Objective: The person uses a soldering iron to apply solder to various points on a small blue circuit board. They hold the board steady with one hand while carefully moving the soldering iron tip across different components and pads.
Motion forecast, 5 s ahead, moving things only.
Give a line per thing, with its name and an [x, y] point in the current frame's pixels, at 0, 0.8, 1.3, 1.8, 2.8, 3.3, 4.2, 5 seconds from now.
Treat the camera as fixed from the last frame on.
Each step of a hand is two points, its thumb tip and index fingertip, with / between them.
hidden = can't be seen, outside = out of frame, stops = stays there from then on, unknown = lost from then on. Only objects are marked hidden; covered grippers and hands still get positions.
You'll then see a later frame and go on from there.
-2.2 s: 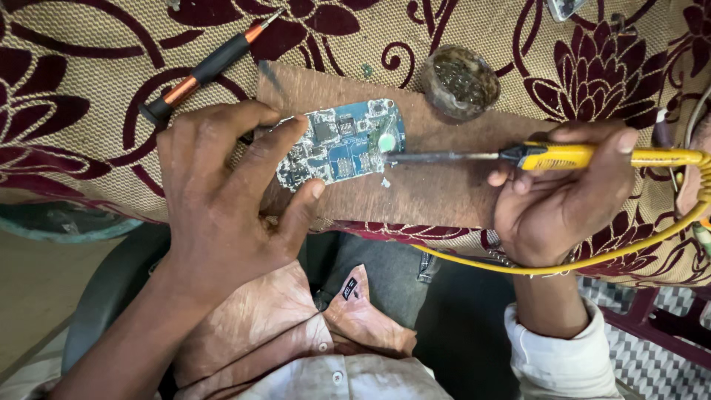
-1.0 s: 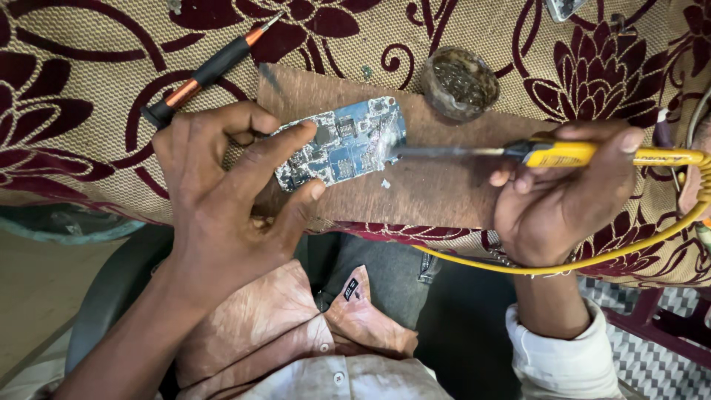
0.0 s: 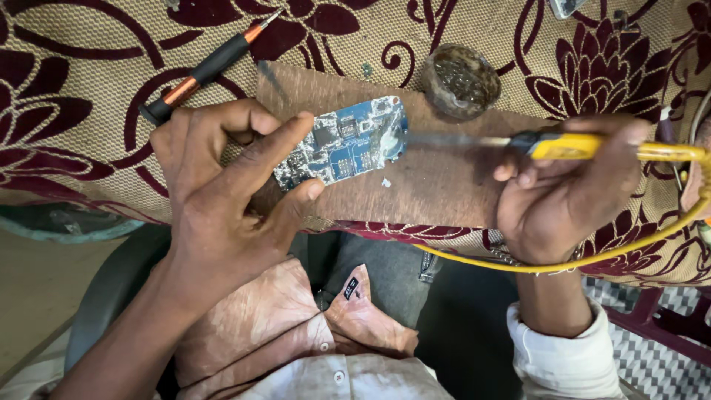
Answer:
yellow soldering iron: [555, 146] [556, 152] [551, 149] [543, 165] [556, 155] [561, 147] [559, 157] [561, 145]
left hand: [324, 192]/[307, 123] [320, 193]/[306, 130] [320, 192]/[308, 130] [320, 193]/[308, 131] [321, 193]/[308, 136] [318, 193]/[310, 133] [321, 194]/[312, 135] [318, 195]/[308, 139]
right hand: [645, 149]/[565, 151] [650, 149]/[565, 154] [647, 146]/[561, 150] [638, 151]/[564, 160] [655, 153]/[569, 160] [650, 150]/[570, 150] [658, 162]/[578, 163] [654, 149]/[568, 153]

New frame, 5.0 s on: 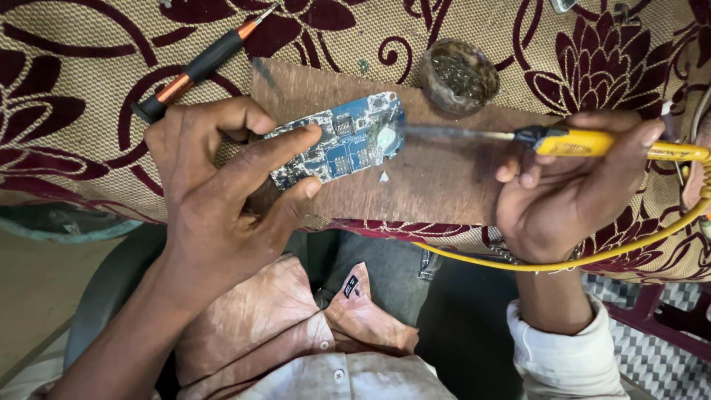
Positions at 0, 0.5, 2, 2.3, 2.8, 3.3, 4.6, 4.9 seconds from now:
yellow soldering iron: [561, 141] [561, 150] [527, 156] [526, 160] [537, 156] [535, 153] [545, 157] [539, 161]
left hand: [316, 193]/[305, 137] [321, 192]/[309, 137] [304, 193]/[295, 140] [305, 195]/[293, 141] [305, 193]/[296, 141] [310, 192]/[300, 145] [307, 174]/[278, 112] [310, 174]/[278, 114]
right hand: [655, 145]/[568, 149] [654, 151]/[570, 152] [614, 148]/[540, 159] [611, 149]/[537, 157] [628, 152]/[546, 155] [628, 149]/[549, 159] [635, 150]/[557, 160] [629, 146]/[551, 162]

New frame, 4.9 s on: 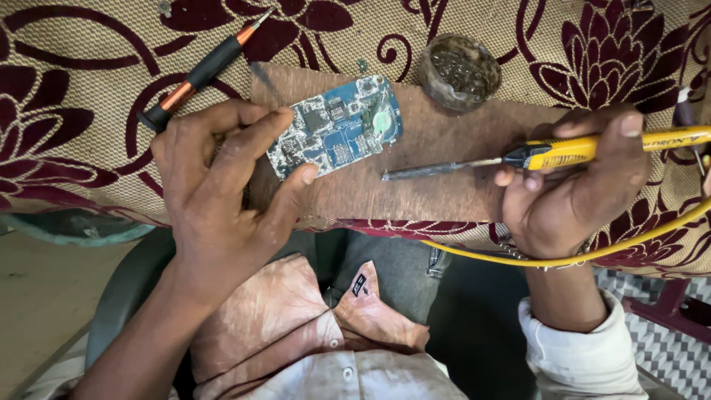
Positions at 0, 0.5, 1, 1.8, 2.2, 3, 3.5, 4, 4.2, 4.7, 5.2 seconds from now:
yellow soldering iron: [549, 154] [552, 156] [566, 157] [559, 154] [569, 154] [559, 153] [556, 155] [561, 153] [560, 155] [573, 139] [563, 133]
left hand: [315, 174]/[281, 116] [317, 174]/[283, 115] [314, 165]/[276, 108] [315, 165]/[283, 110] [318, 166]/[282, 111] [319, 168]/[284, 110] [318, 170]/[283, 113] [321, 168]/[289, 116] [322, 169]/[291, 114] [323, 170]/[292, 116] [324, 169]/[301, 115]
right hand: [643, 136]/[561, 154] [649, 141]/[569, 155] [664, 146]/[600, 137] [654, 140]/[575, 154] [669, 140]/[595, 146] [665, 135]/[580, 148] [659, 143]/[576, 153] [661, 144]/[573, 155] [667, 144]/[574, 153] [678, 144]/[587, 145] [656, 137]/[573, 142]

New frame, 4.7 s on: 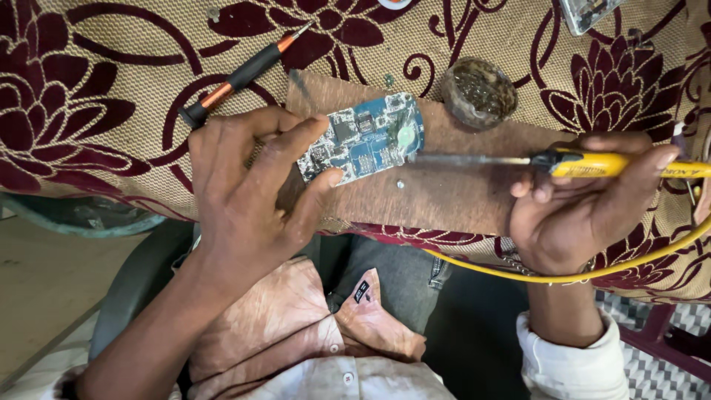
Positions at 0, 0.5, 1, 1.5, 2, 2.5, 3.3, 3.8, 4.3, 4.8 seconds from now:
yellow soldering iron: [574, 163] [565, 157] [564, 165] [562, 156] [562, 156] [568, 151] [558, 160] [571, 149] [565, 156] [559, 164]
left hand: [336, 176]/[313, 122] [337, 175]/[321, 121] [339, 180]/[323, 128] [339, 180]/[321, 133] [339, 181]/[326, 134] stops
right hand: [672, 174]/[587, 170] [653, 166]/[574, 165] [657, 169]/[574, 169] [657, 168]/[573, 163] [652, 164]/[572, 161] [656, 164]/[575, 160] [645, 157]/[568, 162] [651, 159]/[571, 156] [648, 153]/[568, 157] [646, 160]/[566, 164]

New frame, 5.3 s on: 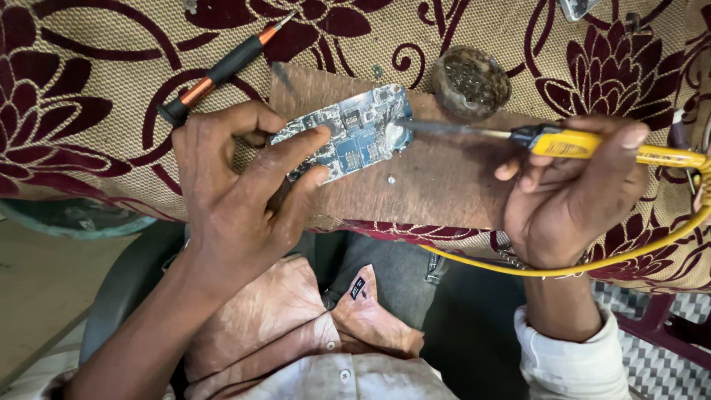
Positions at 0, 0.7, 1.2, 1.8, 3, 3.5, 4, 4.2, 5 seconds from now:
yellow soldering iron: [557, 142] [550, 162] [568, 145] [565, 149] [563, 152] [554, 145] [559, 156] [554, 158] [556, 152]
right hand: [641, 149]/[562, 150] [637, 152]/[561, 157] [653, 155]/[571, 149] [649, 152]/[570, 146] [656, 151]/[569, 149] [644, 147]/[562, 150] [652, 153]/[571, 151] [646, 151]/[569, 154] [652, 150]/[567, 155]

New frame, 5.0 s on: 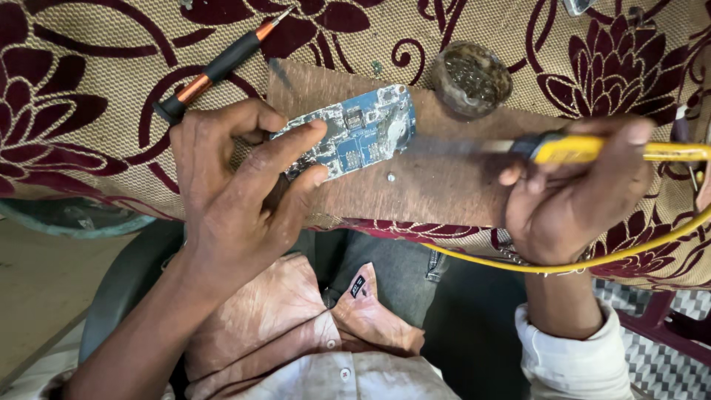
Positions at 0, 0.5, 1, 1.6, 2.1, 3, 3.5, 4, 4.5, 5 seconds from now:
yellow soldering iron: [558, 149] [565, 151] [557, 153] [562, 151] [569, 146] [571, 143] [553, 159] [556, 153] stops
left hand: [327, 175]/[315, 126] [327, 174]/[315, 124] [327, 175]/[315, 126] [328, 174]/[316, 125] [326, 174]/[314, 125] [325, 174]/[316, 126] [327, 174]/[318, 132] [328, 175]/[318, 141] stops
right hand: [655, 146]/[569, 152] [660, 150]/[576, 150] [649, 149]/[568, 154] [651, 153]/[574, 154] [656, 153]/[577, 153] [664, 151]/[582, 146] [650, 151]/[571, 151] [650, 151]/[567, 155] stops

